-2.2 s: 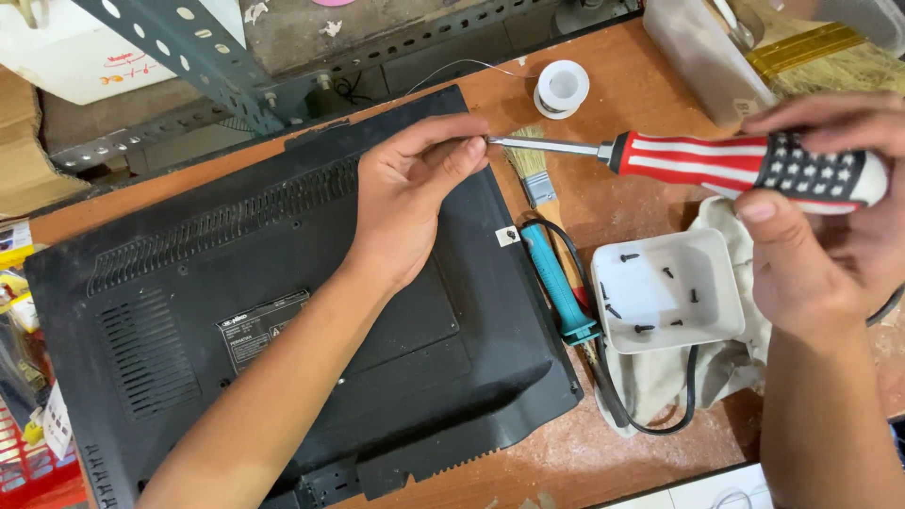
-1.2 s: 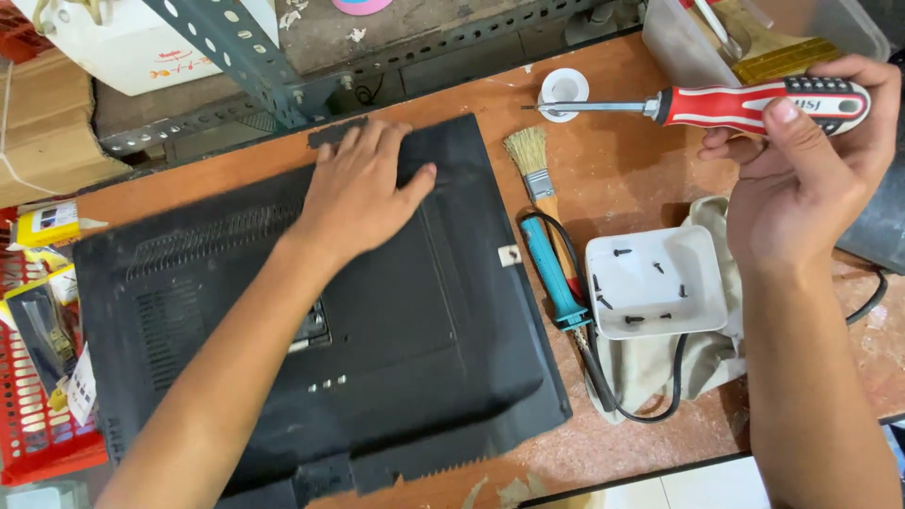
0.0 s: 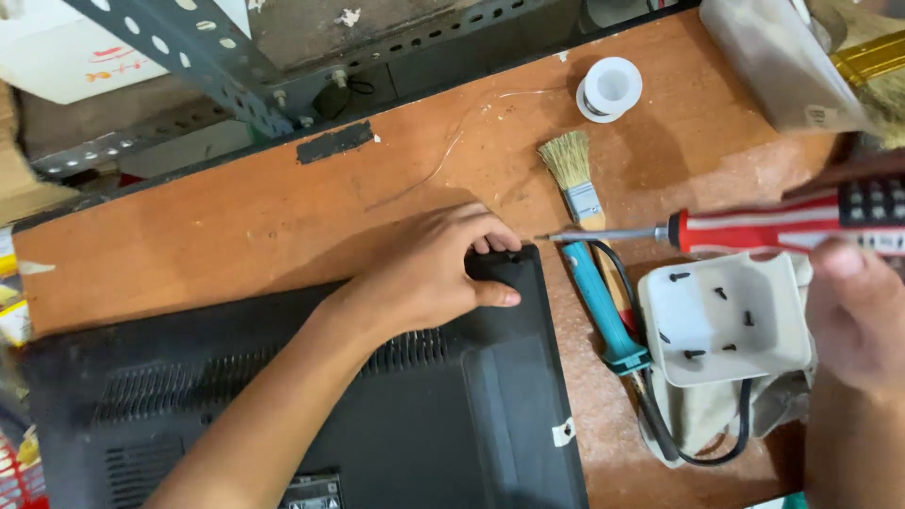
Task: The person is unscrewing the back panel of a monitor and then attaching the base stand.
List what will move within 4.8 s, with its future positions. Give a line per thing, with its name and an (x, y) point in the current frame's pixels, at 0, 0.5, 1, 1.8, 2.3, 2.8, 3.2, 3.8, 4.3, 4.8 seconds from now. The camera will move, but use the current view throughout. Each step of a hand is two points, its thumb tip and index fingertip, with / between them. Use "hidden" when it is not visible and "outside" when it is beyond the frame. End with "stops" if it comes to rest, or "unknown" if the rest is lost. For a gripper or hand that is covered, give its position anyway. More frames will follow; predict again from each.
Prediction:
stars-and-stripes screwdriver: (756, 229) (694, 248) (660, 256) (565, 247) (562, 235) (553, 262) (601, 241) (594, 279) (593, 202) (569, 245)
small black screw: (542, 236) (514, 246) (507, 250) hidden hidden hidden hidden hidden hidden hidden
right hand: (819, 265)/(829, 256) (712, 279)/(790, 202) (653, 306)/(717, 221) (536, 313)/(560, 191) (558, 276)/(525, 192) (545, 283)/(511, 205) (595, 265)/(593, 164) (552, 309)/(577, 207) (549, 230)/(640, 133) (543, 270)/(567, 197)

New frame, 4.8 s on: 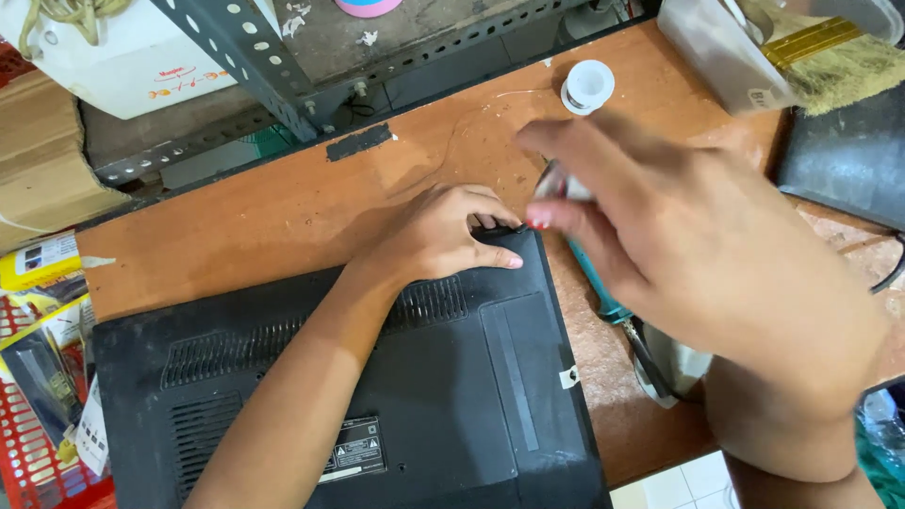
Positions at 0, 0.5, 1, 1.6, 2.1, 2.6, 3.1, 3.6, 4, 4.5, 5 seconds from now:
stars-and-stripes screwdriver: (557, 187) (553, 174) (569, 170) (553, 172) (554, 172) (524, 205) (539, 200) (563, 181) (563, 188) (543, 202) (551, 186)
right hand: (539, 205)/(553, 153) (516, 203)/(548, 132) (529, 175)/(586, 138) (514, 195)/(567, 146) (511, 207)/(556, 148) (511, 216)/(521, 189) (532, 217)/(522, 167) (544, 214)/(564, 149) (528, 215)/(568, 160) (525, 212)/(550, 172) (518, 221)/(577, 110)

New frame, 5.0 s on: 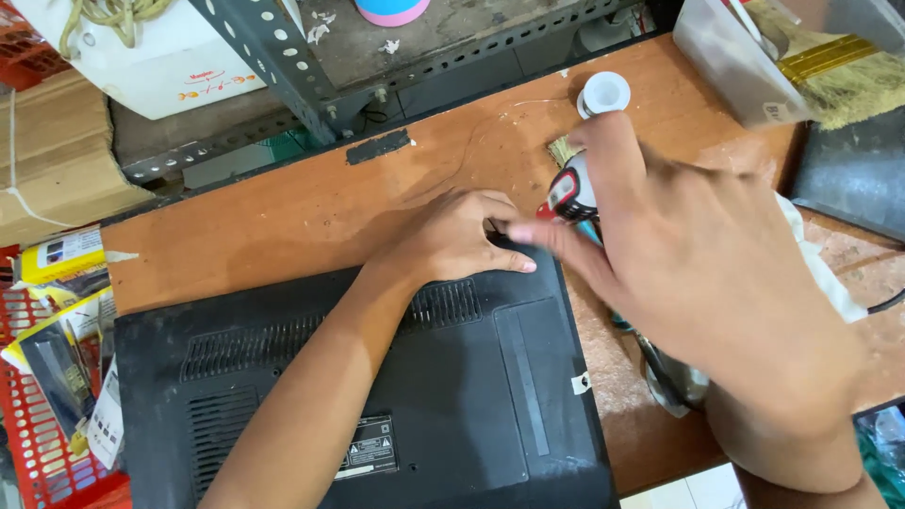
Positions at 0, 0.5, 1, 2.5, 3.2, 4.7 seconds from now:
stars-and-stripes screwdriver: (568, 192) (559, 208) (585, 193) (562, 227) (568, 196) (576, 185)
right hand: (535, 226)/(596, 120) (533, 250)/(523, 207) (549, 220)/(608, 159) (561, 260)/(561, 200) (576, 219)/(597, 176) (588, 209)/(584, 160)

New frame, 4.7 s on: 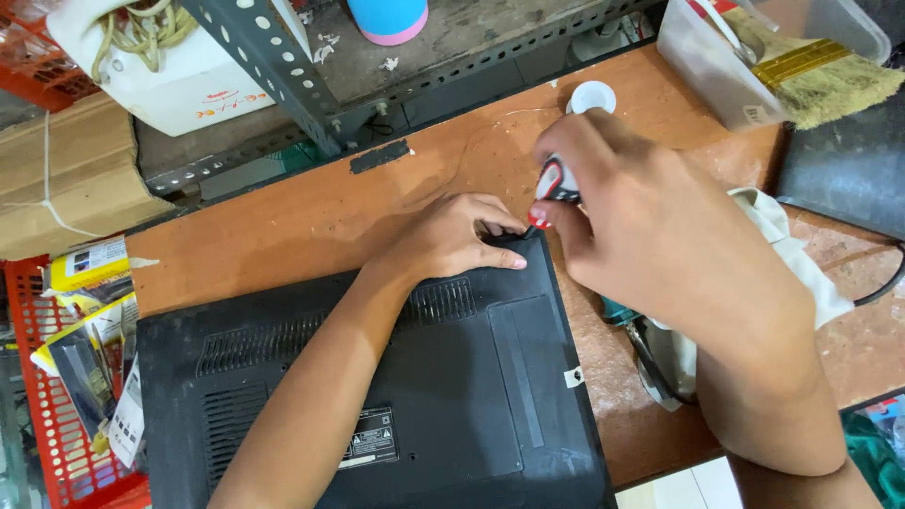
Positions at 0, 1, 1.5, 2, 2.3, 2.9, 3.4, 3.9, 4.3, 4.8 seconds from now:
stars-and-stripes screwdriver: (553, 185) (557, 182) (695, 193) (811, 202) (804, 211) (760, 179) (762, 184) (746, 191) (738, 185) (730, 185)
small black screw: hidden hidden (697, 256) (697, 256) (693, 254) (556, 223) (549, 218) (548, 216) (545, 213) (543, 204)
left hand: (524, 267)/(528, 238) (522, 267)/(527, 238) (526, 262)/(529, 235) (527, 238)/(514, 245) (528, 235)/(519, 236) (558, 247)/(572, 227) (543, 227)/(552, 221) (544, 216)/(540, 217) (539, 214)/(534, 215) (540, 205)/(529, 210)
right hand: (565, 207)/(558, 163) (561, 185)/(602, 157) unknown

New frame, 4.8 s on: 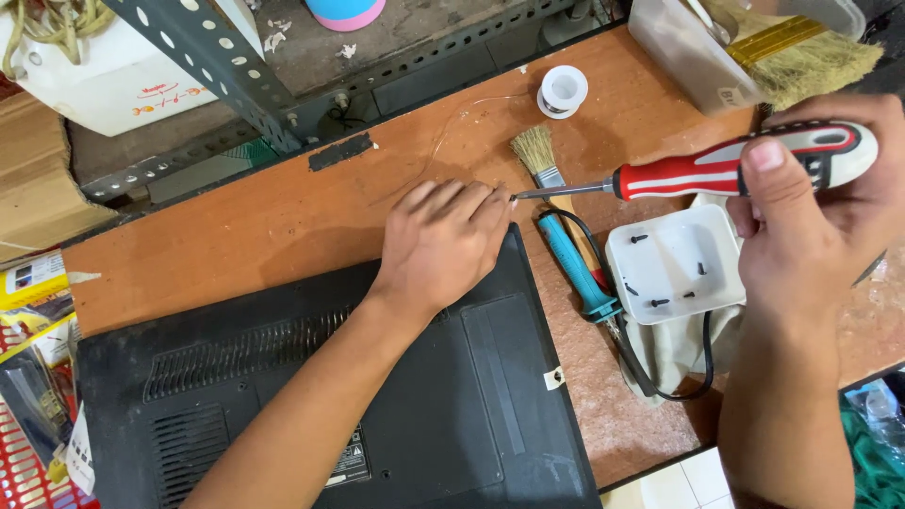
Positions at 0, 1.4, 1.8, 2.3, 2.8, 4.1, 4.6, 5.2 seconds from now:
stars-and-stripes screwdriver: (707, 171) (670, 160) (659, 158) (584, 200) (330, 199) (239, 254) (157, 284) (126, 272)
small black screw: (513, 198) (495, 190) (478, 196) (384, 254) (243, 280) (279, 280) hidden hidden
left hand: (510, 198)/(499, 205) (498, 195)/(490, 162) (359, 259)/(360, 247) (299, 284)/(326, 279) (242, 286)/(289, 289) (267, 278)/(303, 289) (267, 281)/(307, 286) (257, 285)/(306, 280)
right hand: (761, 132)/(788, 134) (723, 148)/(759, 122) (722, 150)/(742, 109) (639, 205)/(636, 163) (335, 213)/(337, 136) (242, 275)/(241, 218) (177, 318)/(139, 242) (143, 308)/(94, 237)

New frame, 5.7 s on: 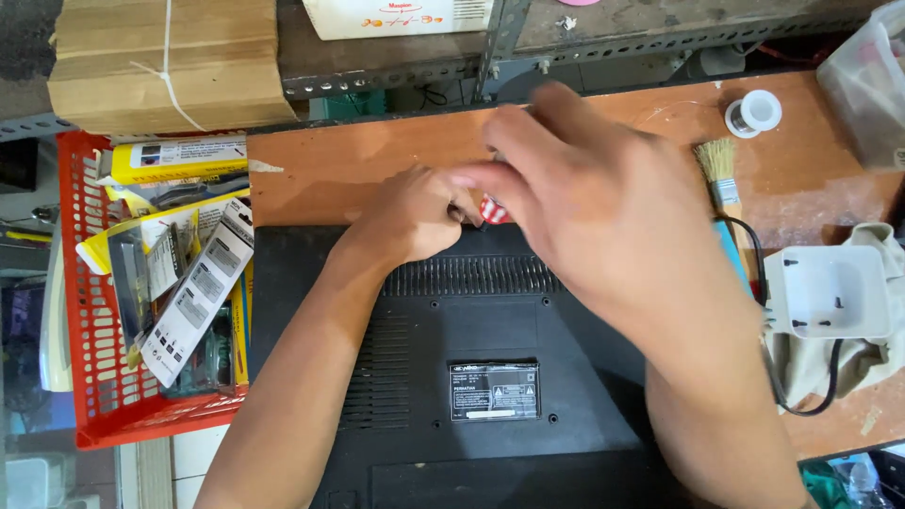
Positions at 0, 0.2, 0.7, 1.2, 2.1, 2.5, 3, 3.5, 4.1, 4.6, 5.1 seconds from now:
stars-and-stripes screwdriver: (496, 202) (491, 185) (505, 190) (482, 202) (510, 199) (494, 192) (499, 192) (510, 185) (517, 189) (497, 204) (489, 220)
left hand: (442, 216)/(481, 229) (442, 217)/(460, 230) (440, 222)/(453, 229) (439, 222)/(465, 231) (443, 219)/(478, 227) (440, 220)/(466, 238) (441, 221)/(454, 223) (441, 221)/(482, 233) (447, 218)/(485, 226) (443, 219)/(480, 235) (438, 222)/(464, 234)
right hand: (471, 172)/(508, 162) (481, 202)/(497, 180) (472, 199)/(522, 163) (470, 208)/(497, 190) (477, 211)/(532, 189) (476, 213)/(502, 190) (473, 217)/(508, 169) (486, 202)/(534, 171) (491, 200)/(538, 177) (505, 225)/(508, 198) (487, 239)/(498, 191)

